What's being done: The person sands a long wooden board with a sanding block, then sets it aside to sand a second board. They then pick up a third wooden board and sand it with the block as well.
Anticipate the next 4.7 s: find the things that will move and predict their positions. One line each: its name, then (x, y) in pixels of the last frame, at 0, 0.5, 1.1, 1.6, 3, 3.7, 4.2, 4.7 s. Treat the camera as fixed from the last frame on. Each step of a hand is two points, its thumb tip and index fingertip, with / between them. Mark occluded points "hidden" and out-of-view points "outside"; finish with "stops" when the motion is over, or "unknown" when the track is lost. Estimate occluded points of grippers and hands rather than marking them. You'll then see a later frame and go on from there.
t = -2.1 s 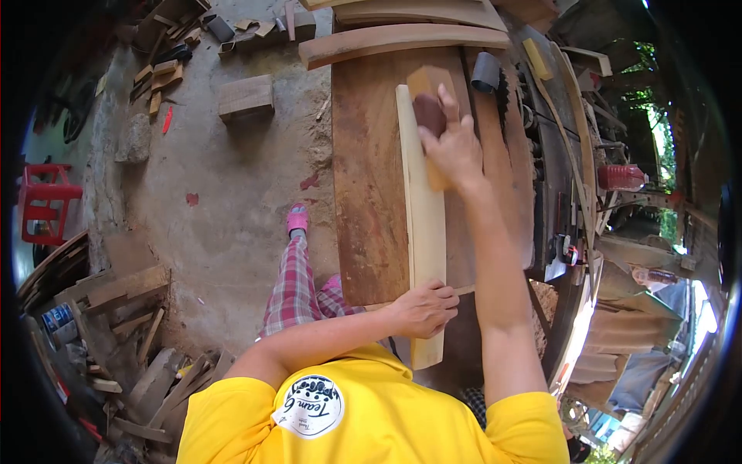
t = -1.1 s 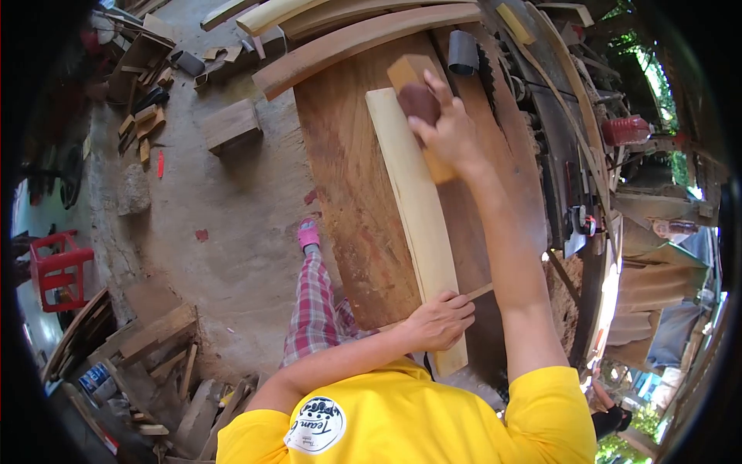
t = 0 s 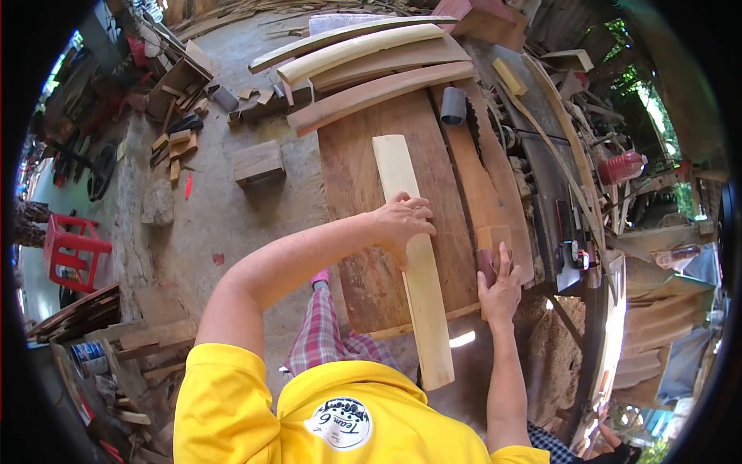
long pale wooden board: (419, 258) (419, 257) (419, 256) (385, 277) (408, 254) (414, 228) (413, 226) (418, 279)
wooden sanding block with sandpaper: (494, 260) (493, 260) (494, 260) (494, 260) (495, 265) (409, 126) (404, 156) (406, 192)
right hand: (483, 277)/(505, 244) (483, 277)/(506, 243) (482, 272)/(518, 255) (483, 274)/(518, 255) (485, 278)/(520, 262) (401, 131)/(404, 97) (400, 166)/(404, 127) (400, 209)/(399, 161)

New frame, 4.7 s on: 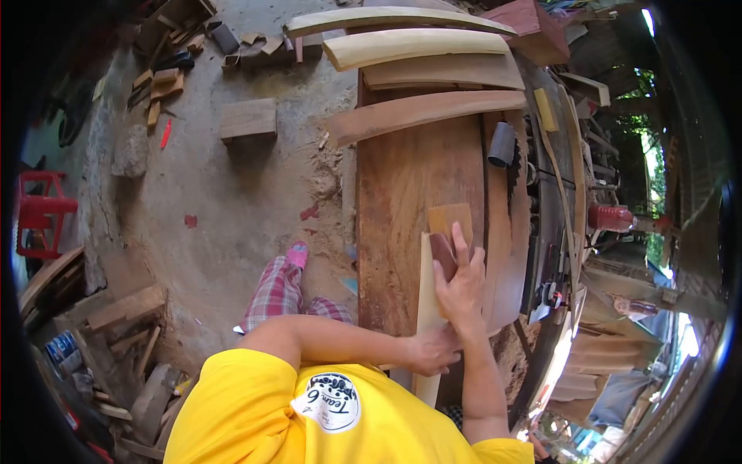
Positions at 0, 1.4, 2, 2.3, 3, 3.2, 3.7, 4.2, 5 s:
long pale wooden board: (430, 321) (429, 329) (428, 329) (427, 339) (430, 320) (427, 329) (428, 324) (429, 317) (429, 314)
wooden sanding block with sandpaper: (452, 255) (444, 263) (428, 275) (431, 292) (444, 238) (438, 289) (447, 275) (433, 257) (452, 230)
left hand: (445, 369)/(472, 352) (443, 363)/(447, 358) (446, 358)/(453, 350) (444, 367)/(452, 359) (444, 363)/(448, 356) (447, 360)/(454, 352) (448, 357)/(447, 354) (448, 354)/(447, 348) (182, 145)/(157, 130)
right hand: (438, 265)/(457, 224) (432, 264)/(448, 229) (419, 277)/(425, 244) (423, 291)/(432, 263) (427, 238)/(446, 201) (428, 292)/(443, 262) (433, 280)/(454, 246) (424, 255)/(435, 223) (441, 237)/(461, 199)

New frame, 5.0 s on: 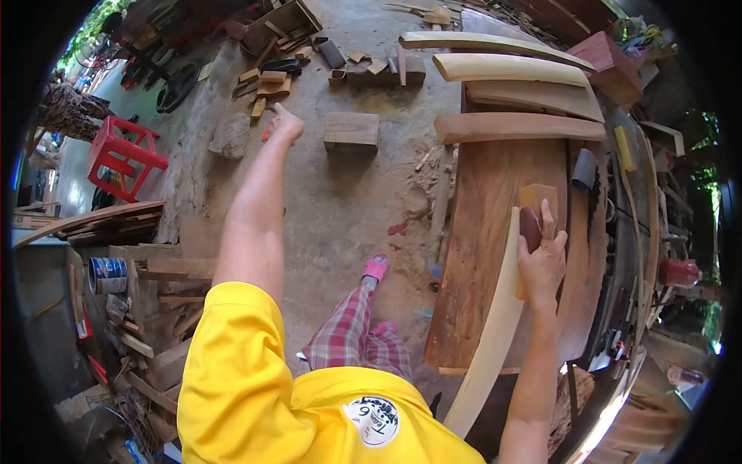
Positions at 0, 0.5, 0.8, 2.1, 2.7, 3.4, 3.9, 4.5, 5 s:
long pale wooden board: (502, 319) (502, 319) (493, 323) (490, 331) (497, 320) (494, 321) (490, 320) (494, 327) (504, 308)
wooden sanding block with sandpaper: (537, 232) (537, 236) (537, 239) (524, 257) (533, 211) (540, 236) (543, 228) (573, 335) (572, 337)
left hand: (297, 123)/(274, 106) (482, 342)/(497, 338) (498, 394)/(501, 388) (499, 388)/(506, 381) (496, 389)/(504, 382) (492, 391)/(500, 384) (496, 394)/(499, 390) (457, 406)/(490, 390) (491, 379)/(508, 391)
right hand: (526, 240)/(547, 201) (524, 242)/(550, 204) (523, 244)/(551, 208) (509, 266)/(533, 226) (519, 216)/(538, 177) (526, 243)/(552, 206) (531, 234)/(557, 201) (554, 340)/(591, 324) (556, 339)/(594, 325)

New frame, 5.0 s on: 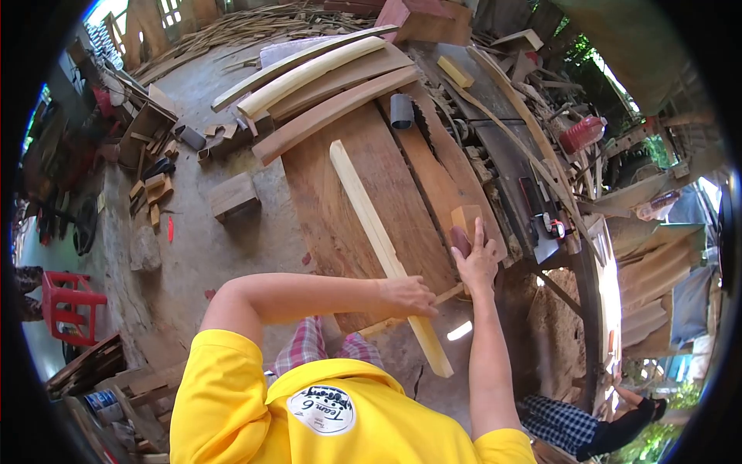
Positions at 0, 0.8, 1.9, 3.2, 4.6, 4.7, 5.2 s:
long pale wooden board: (387, 255) (385, 262) (394, 244) (398, 251) (405, 247) stops
wooden sanding block with sandpaper: (468, 240) (457, 258) (385, 267) (377, 210) (371, 128) stops
left hand: (408, 315)/(432, 316) (409, 344)/(383, 325) (384, 321)/(413, 331) (383, 320)/(411, 332) (391, 324)/(417, 333) stops
right hand: (455, 251)/(482, 217) (447, 263)/(468, 228) (379, 280)/(378, 240) (371, 221)/(375, 175) (362, 132)/(371, 97) stops

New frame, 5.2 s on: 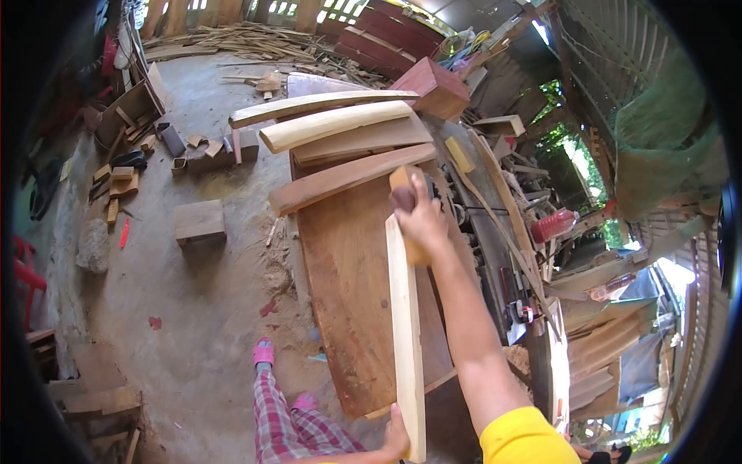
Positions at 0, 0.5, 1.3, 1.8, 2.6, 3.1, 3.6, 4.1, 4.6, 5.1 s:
wooden sanding block with sandpaper: (409, 211) (412, 262) (411, 259) (420, 392) (430, 434) (421, 304) (423, 325) (427, 357) (406, 241) (433, 379)
left hand: (391, 404)/(412, 408) (392, 404)/(416, 411) (394, 401)/(415, 406) (392, 401)/(414, 408) (393, 398)/(420, 397) (393, 397)/(420, 405) (396, 397)/(419, 403) (396, 396)/(420, 400) stops
right hand: (398, 212)/(417, 177) (404, 264)/(418, 227) (401, 265)/(416, 222) (418, 409)/(421, 378) (422, 451)/(431, 429) (406, 314)/(424, 273) (409, 335)/(425, 292) (416, 366)/(430, 331) (396, 248)/(405, 209) (422, 391)/(441, 360)

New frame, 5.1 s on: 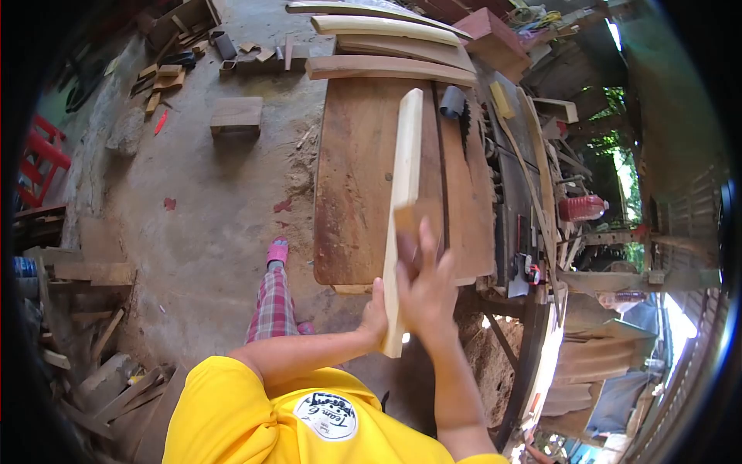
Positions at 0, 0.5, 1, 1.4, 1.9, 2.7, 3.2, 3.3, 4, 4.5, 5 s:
wooden sanding block with sandpaper: (416, 249) (420, 133) (407, 250) (414, 228) (410, 112) (405, 84) (387, 309) (388, 323) (418, 111) (418, 277) (419, 92)
left hand: (373, 280)/(403, 298) (376, 279)/(396, 300) (374, 280)/(403, 291) (377, 281)/(404, 290) (376, 273)/(405, 292) (377, 282)/(400, 299) (366, 312)/(388, 288) (362, 315)/(389, 296) (373, 273)/(398, 291) (370, 273)/(402, 283) (375, 275)/(400, 294)
right hand: (402, 266)/(430, 222) (407, 138)/(424, 98) (396, 266)/(416, 220) (402, 242)/(424, 196) (393, 121)/(418, 82) (392, 91)/(406, 58) (385, 334)/(379, 291) (389, 352)/(377, 314) (402, 117)/(425, 81) (405, 297)/(425, 257) (403, 92)/(428, 69)

